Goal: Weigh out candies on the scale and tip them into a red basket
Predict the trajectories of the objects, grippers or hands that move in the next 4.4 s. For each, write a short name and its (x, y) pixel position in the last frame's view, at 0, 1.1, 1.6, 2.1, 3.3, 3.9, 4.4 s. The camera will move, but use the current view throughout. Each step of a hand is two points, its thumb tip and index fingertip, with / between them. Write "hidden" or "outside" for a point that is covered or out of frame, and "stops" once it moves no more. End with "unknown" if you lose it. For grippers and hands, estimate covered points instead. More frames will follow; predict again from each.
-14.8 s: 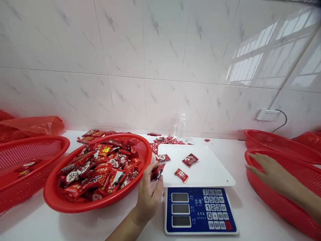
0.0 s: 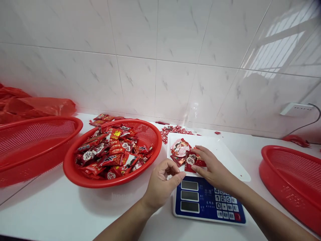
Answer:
left hand: (185, 174)/(178, 175) (190, 216)/(180, 208) (191, 208)/(185, 206) (190, 207)/(181, 202) (187, 210)/(180, 203) (186, 208)/(180, 202) (194, 196)/(178, 189)
right hand: (193, 166)/(191, 151) (195, 211)/(190, 215) (196, 201)/(196, 211) (195, 200)/(192, 204) (200, 205)/(195, 212) (198, 201)/(192, 210) (201, 176)/(197, 180)

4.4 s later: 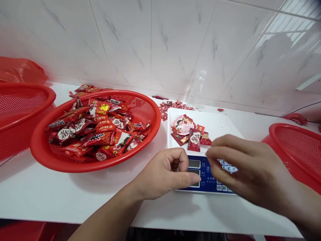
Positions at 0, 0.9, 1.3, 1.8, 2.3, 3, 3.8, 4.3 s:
left hand: (202, 184)/(181, 174) (203, 220)/(197, 201) (197, 198)/(185, 188) (203, 203)/(188, 193) (193, 183)/(192, 181) (199, 172)/(180, 179) (189, 179)/(188, 182) (176, 138)/(175, 152)
right hand: (212, 160)/(207, 165) (197, 192)/(202, 206) (203, 184)/(196, 192) (201, 190)/(196, 199) (201, 180)/(198, 187) (214, 149)/(214, 151) (202, 176)/(196, 180) (195, 142)/(194, 129)

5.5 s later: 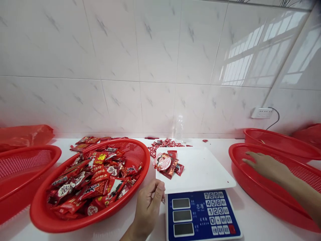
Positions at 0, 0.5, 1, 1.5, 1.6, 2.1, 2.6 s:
bunch of red candies with round pink packet: (166, 163) (164, 162) (165, 162) (181, 146) (194, 143) (226, 161) (265, 182)
red and black wrapped candy: hidden hidden hidden (191, 178) (191, 178) (191, 178) (184, 179)
right hand: (243, 155)/(244, 155) (158, 162)/(163, 150) (159, 165)/(161, 152) (175, 143)/(178, 134) (187, 139)/(192, 131) unknown

